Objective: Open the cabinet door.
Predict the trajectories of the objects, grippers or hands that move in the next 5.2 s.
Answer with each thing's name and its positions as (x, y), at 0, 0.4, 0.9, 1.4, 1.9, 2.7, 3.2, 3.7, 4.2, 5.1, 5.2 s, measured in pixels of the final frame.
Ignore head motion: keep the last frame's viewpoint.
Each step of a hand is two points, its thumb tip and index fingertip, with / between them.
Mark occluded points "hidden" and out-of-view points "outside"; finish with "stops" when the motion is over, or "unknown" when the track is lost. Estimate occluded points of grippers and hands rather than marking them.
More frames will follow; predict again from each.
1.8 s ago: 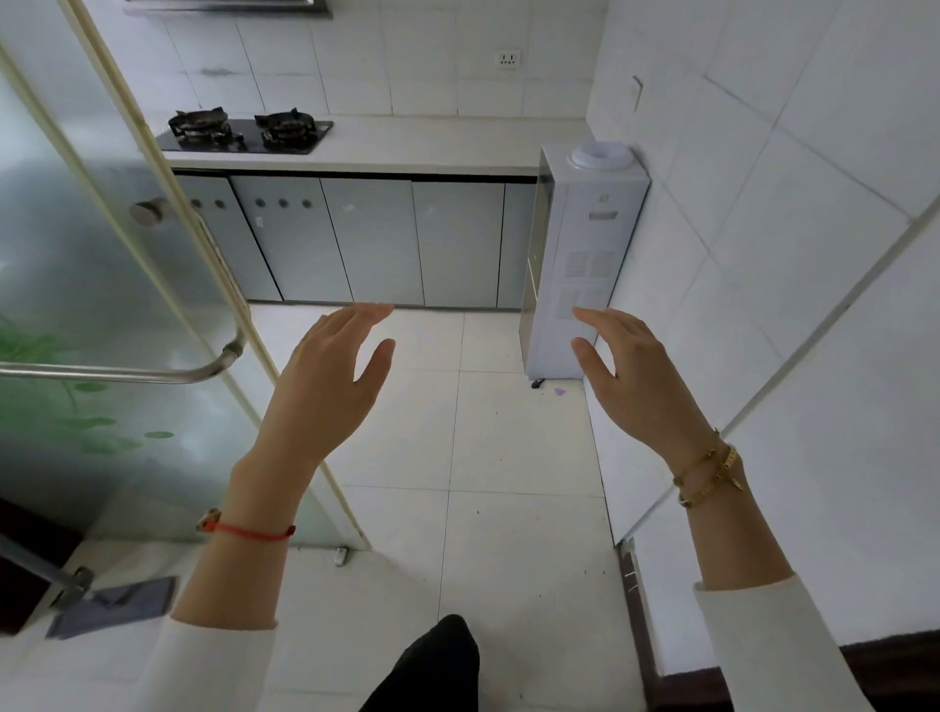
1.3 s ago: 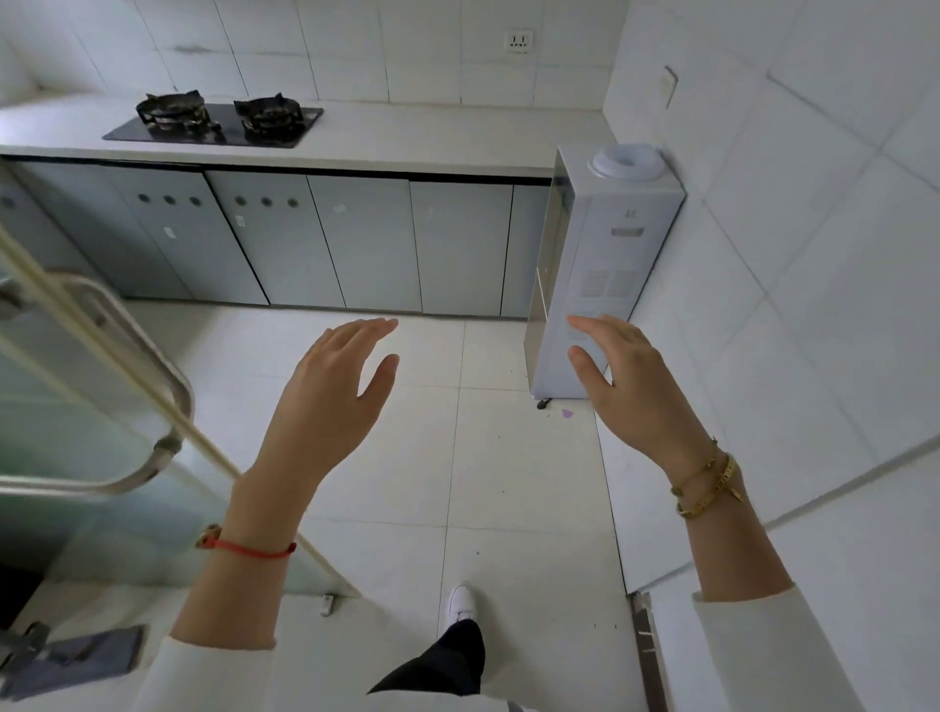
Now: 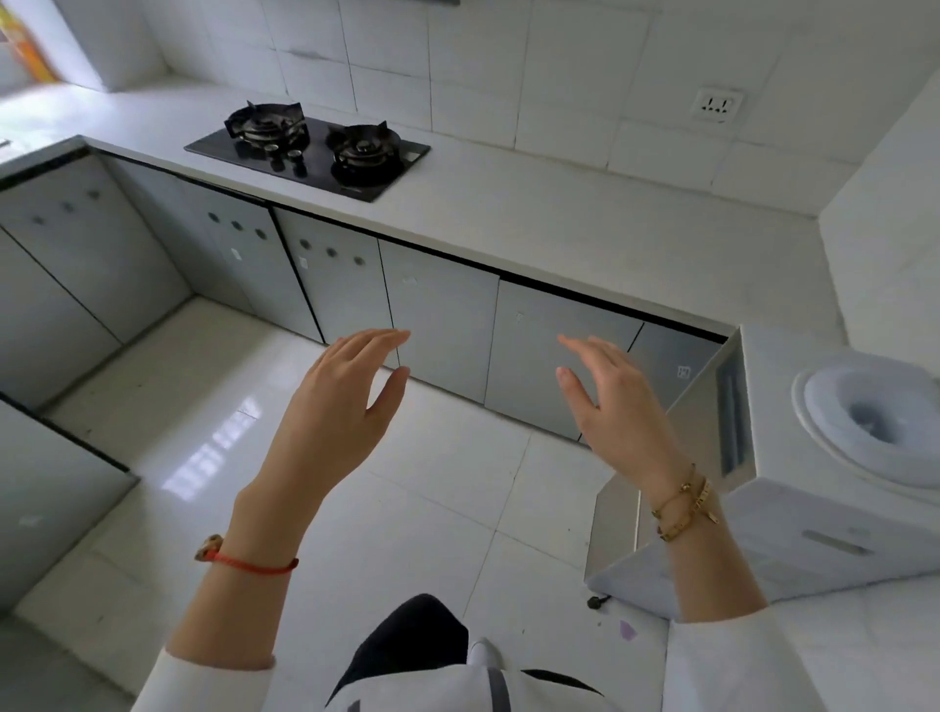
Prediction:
grey cabinet door with black trim: (442, 326) (442, 326) (442, 326) (442, 326) (442, 326) (442, 326) (442, 326) (442, 326) (437, 313) (427, 327) (423, 331)
left hand: (402, 372)/(405, 336) (392, 282)/(394, 259) (379, 188)/(381, 173) (397, 172)/(401, 162) (432, 176)/(433, 166) (441, 275)/(442, 265) (453, 302)/(455, 289) (477, 279)/(481, 270) (485, 276)/(490, 270) (460, 304)/(462, 294) (460, 314)/(454, 299)
right hand: (562, 369)/(563, 338) (516, 277)/(516, 258) (474, 196)/(477, 185) (482, 181)/(483, 173) (512, 182)/(512, 173) (497, 274)/(499, 263) (492, 300)/(497, 286) (494, 288)/(499, 273) (496, 290)/(500, 275) (475, 307)/(476, 292) (470, 310)/(471, 296)

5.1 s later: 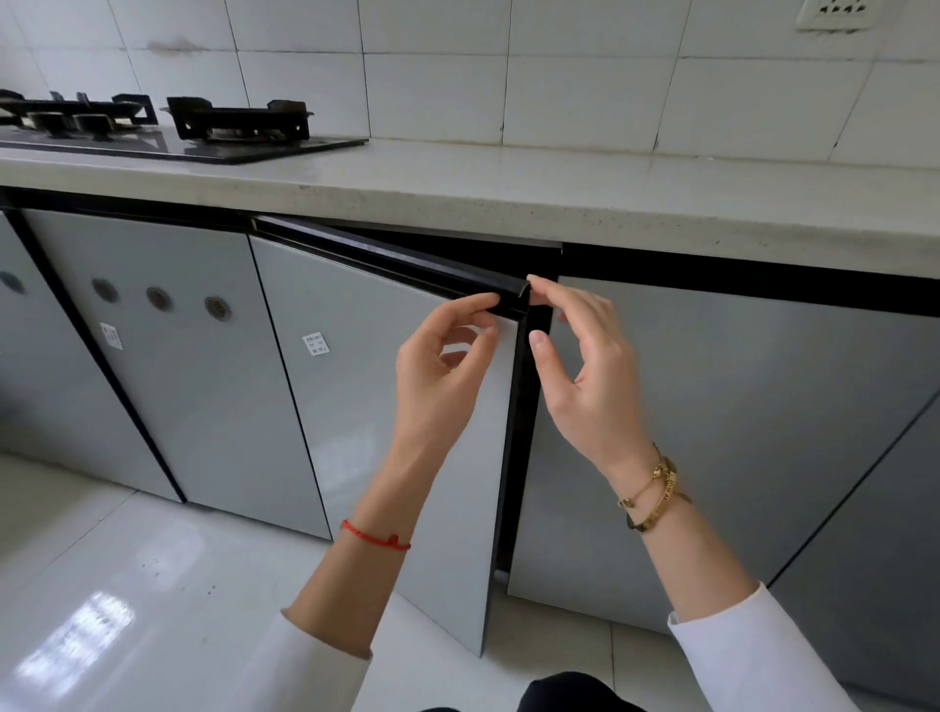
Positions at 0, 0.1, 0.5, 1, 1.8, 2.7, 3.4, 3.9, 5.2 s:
grey cabinet door with black trim: (385, 433) (376, 442) (350, 457) (299, 501) (228, 486) (223, 470) (223, 458) stops
left hand: (490, 328)/(492, 297) (494, 356)/(469, 309) (435, 415)/(375, 355) (219, 480)/(146, 425) outside outside outside (269, 380)/(244, 321) (555, 310)/(553, 279)
right hand: (539, 328)/(538, 281) (529, 336)/(528, 289) (443, 385)/(435, 330) (226, 430)/(187, 369) outside outside (33, 417)/(7, 329) (351, 360)/(349, 293) (570, 294)/(592, 244)

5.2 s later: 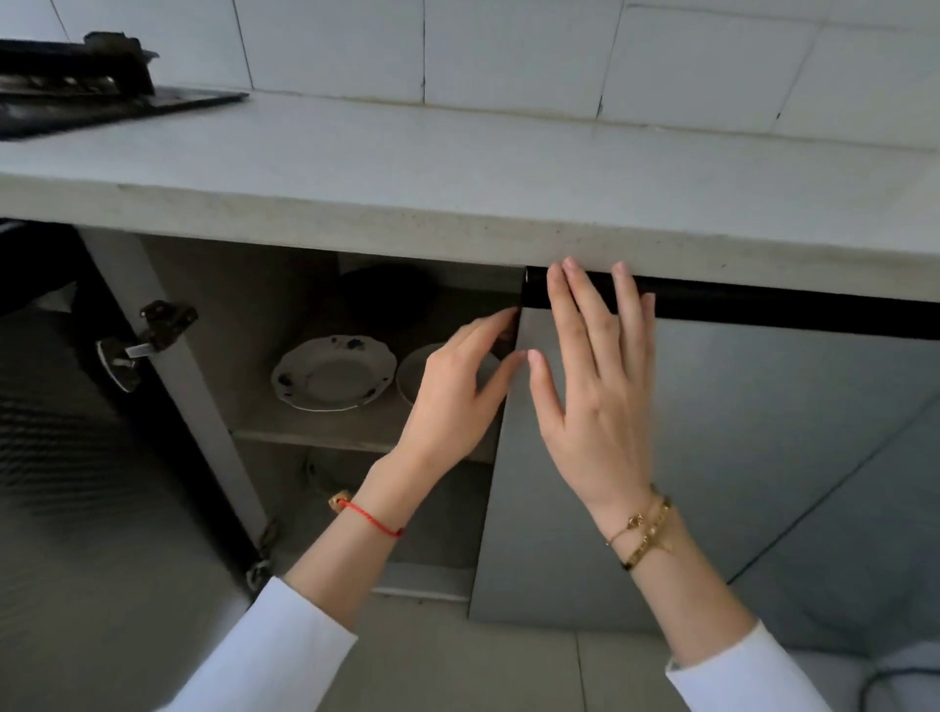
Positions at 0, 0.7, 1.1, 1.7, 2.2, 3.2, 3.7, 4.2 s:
grey cabinet door with black trim: (690, 455) (674, 590) outside outside outside outside outside (580, 637)
left hand: (520, 350)/(514, 306) (539, 451)/(544, 393) (628, 587)/(635, 518) outside outside outside outside outside
right hand: (543, 338)/(569, 271) (564, 418)/(599, 335) (657, 536)/(724, 462) outside unknown

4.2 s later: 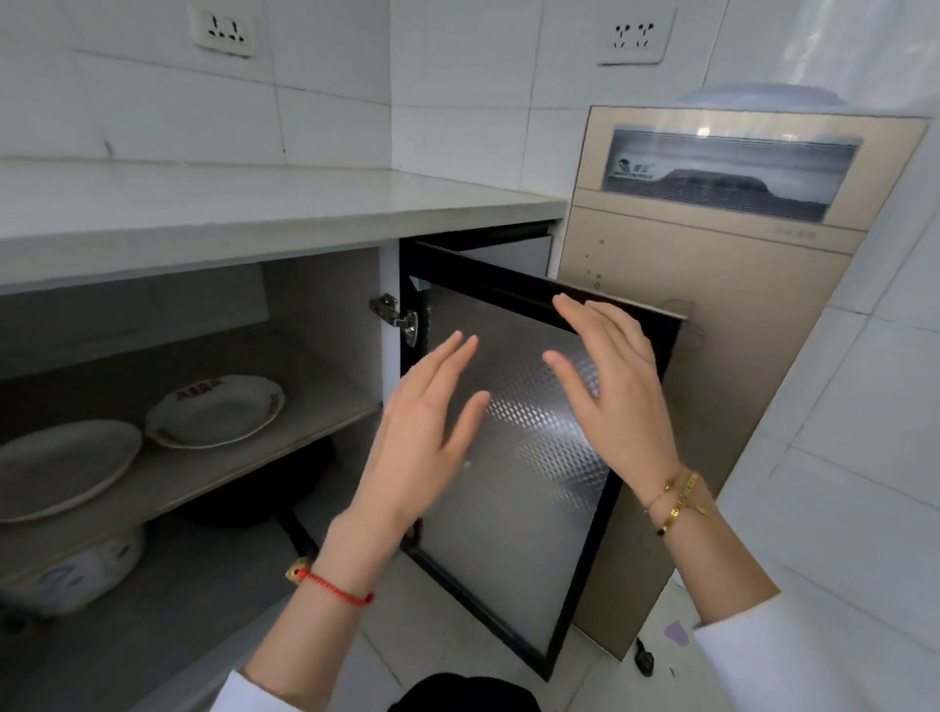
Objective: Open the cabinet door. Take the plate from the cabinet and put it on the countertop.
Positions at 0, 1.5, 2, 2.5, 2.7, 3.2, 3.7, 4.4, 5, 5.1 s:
left hand: (484, 393)/(473, 337) outside outside outside outside outside outside outside unknown
right hand: (553, 349)/(563, 297) outside outside outside outside outside outside outside unknown

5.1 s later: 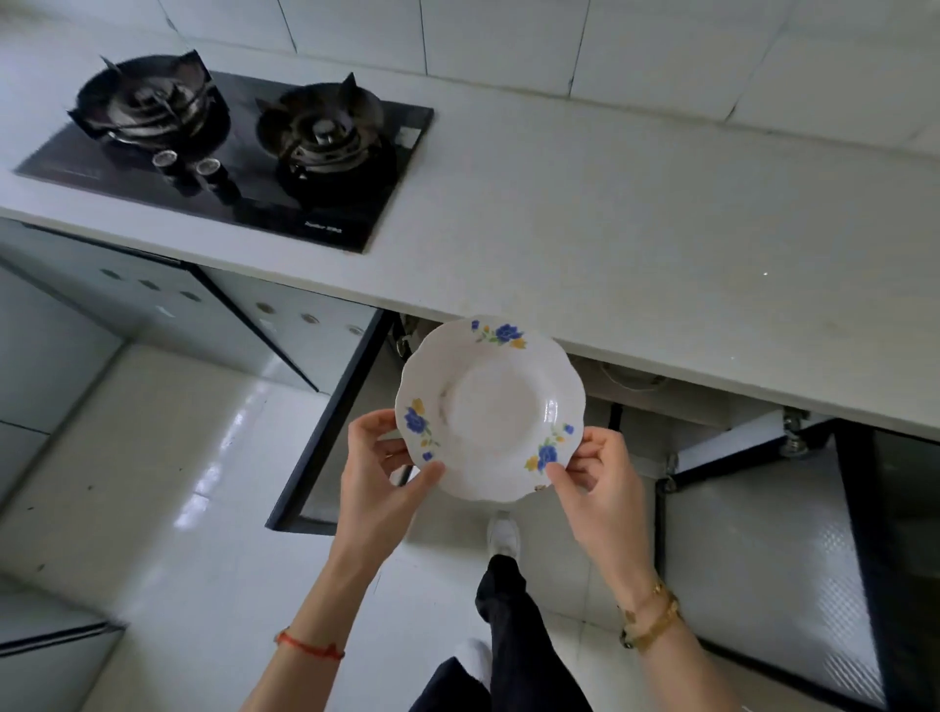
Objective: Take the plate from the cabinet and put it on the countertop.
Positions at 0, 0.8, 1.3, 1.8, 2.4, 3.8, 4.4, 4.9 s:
scalloped white plate with blue flowers: (489, 408) (553, 249) (516, 208) (494, 200) stops
left hand: (443, 468)/(403, 420) (516, 281)/(483, 246) (478, 226)/(456, 190) (456, 209)/(442, 181) (458, 213)/(442, 183) (540, 259)/(543, 218) (551, 413)/(554, 367) (537, 423)/(542, 382)
right hand: (548, 464)/(568, 440) (611, 280)/(633, 258) (556, 227)/(572, 209) (523, 215)/(537, 203) (522, 225)/(539, 215) (700, 300)/(730, 260) (734, 467)/(759, 421) (702, 460)/(718, 420)

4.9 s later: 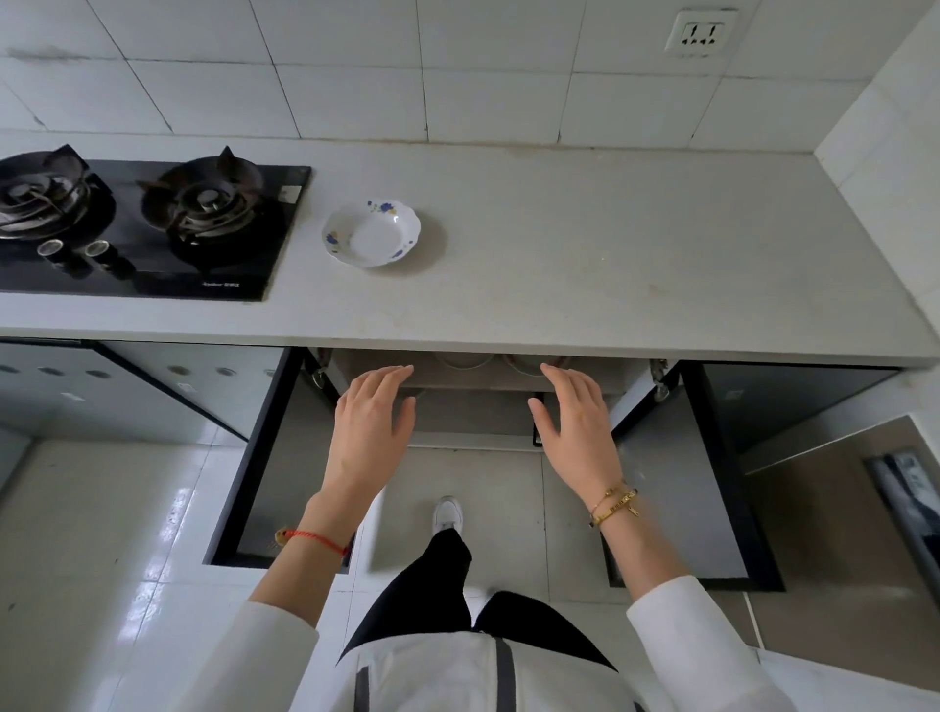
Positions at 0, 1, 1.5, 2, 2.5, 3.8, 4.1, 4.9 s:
round white plate with pink flowers: (464, 361) (464, 361) (464, 361) (462, 353) (461, 375) (452, 425) (446, 409) (444, 372)
left hand: (406, 400)/(406, 368) (421, 390)/(420, 373) (432, 370)/(431, 355) (440, 355)/(433, 343) (443, 383)/(437, 364) (433, 429)/(417, 406) (428, 426)/(412, 402) (419, 424)/(393, 384)
right hand: (536, 401)/(545, 369) (484, 390)/(490, 376) (486, 370)/(494, 358) (481, 354)/(492, 355) (483, 377)/(483, 379) (480, 426)/(485, 408) (478, 423)/(484, 404) (499, 415)/(505, 387)

